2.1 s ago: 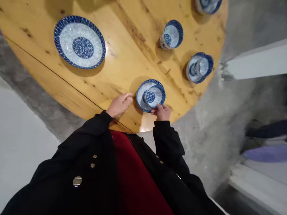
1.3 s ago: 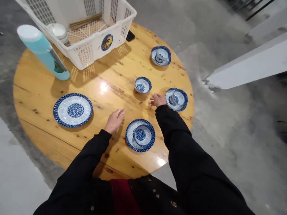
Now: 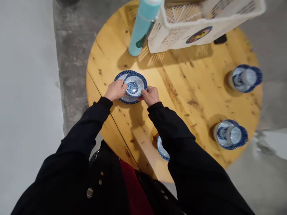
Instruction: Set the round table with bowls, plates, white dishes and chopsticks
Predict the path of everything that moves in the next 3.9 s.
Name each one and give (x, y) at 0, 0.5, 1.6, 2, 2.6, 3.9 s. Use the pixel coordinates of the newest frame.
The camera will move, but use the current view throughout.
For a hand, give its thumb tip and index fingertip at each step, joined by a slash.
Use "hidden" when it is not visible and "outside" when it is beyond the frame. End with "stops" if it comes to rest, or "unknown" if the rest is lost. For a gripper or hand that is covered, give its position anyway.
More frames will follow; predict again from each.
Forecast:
left hand: (126, 85)/(127, 90) (124, 85)/(125, 87) (122, 83)/(124, 87) (105, 84)/(108, 89) (92, 118)/(96, 115) outside
right hand: (141, 92)/(141, 92) (139, 94)/(139, 93) (138, 93)/(139, 94) (143, 93)/(146, 98) (136, 143)/(139, 141) outside

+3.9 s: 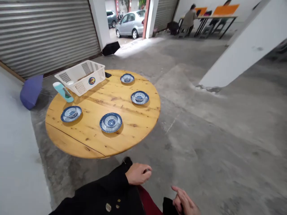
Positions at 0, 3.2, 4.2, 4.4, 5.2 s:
left hand: (150, 173)/(154, 173) (148, 56)/(147, 58) (124, 57)/(125, 59) (120, 58)/(120, 60) (109, 58)/(109, 61)
right hand: (179, 189)/(170, 189) (151, 56)/(150, 59) (126, 56)/(127, 61) (120, 57)/(121, 62) (106, 59)/(107, 62)

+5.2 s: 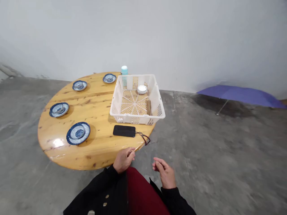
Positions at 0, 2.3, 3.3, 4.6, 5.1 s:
stack of small white dishes: (142, 90) (129, 74) (71, 195) (81, 113) (88, 104)
left hand: (134, 152)/(137, 151) (126, 78)/(123, 78) unknown
right hand: (156, 160)/(153, 159) (132, 78)/(134, 77) (71, 194)/(74, 185) (82, 115)/(85, 113) (89, 106)/(91, 105)

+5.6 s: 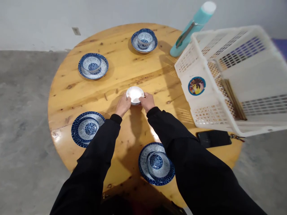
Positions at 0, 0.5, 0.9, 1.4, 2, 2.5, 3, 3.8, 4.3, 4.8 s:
small white dish: hidden hidden (135, 90) (160, 97) (199, 157) (196, 158) (194, 156) (190, 163) stops

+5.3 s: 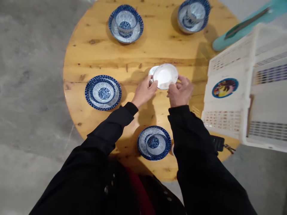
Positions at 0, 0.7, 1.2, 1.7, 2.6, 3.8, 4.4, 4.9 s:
small white dish: (165, 76) (122, 129) (122, 119) (120, 119) (121, 119) stops
left hand: (155, 85)/(155, 86) (115, 133)/(114, 137) (114, 121)/(113, 126) (113, 120)/(112, 125) (114, 120)/(113, 123) (89, 197)/(92, 194) (10, 166)/(22, 158) (14, 134)/(25, 132)
right hand: (168, 88)/(170, 81) (127, 135)/(127, 134) (125, 125)/(126, 125) unknown

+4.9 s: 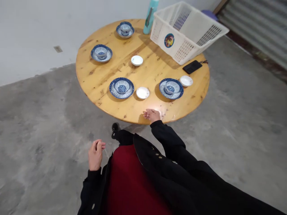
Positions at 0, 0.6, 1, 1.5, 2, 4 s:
small white dish: (143, 93) (143, 93) (142, 92) (143, 92) (144, 92) (129, 85)
left hand: (100, 141)/(102, 141) (85, 102)/(87, 105) (88, 92)/(89, 96) (82, 81)/(84, 84) (84, 81)/(86, 84) (70, 77)/(72, 81)
right hand: (146, 110)/(147, 111) (144, 104)/(144, 105) (142, 95)/(142, 98) (142, 97)/(142, 97) (143, 98)/(142, 97) (122, 94)/(125, 94)

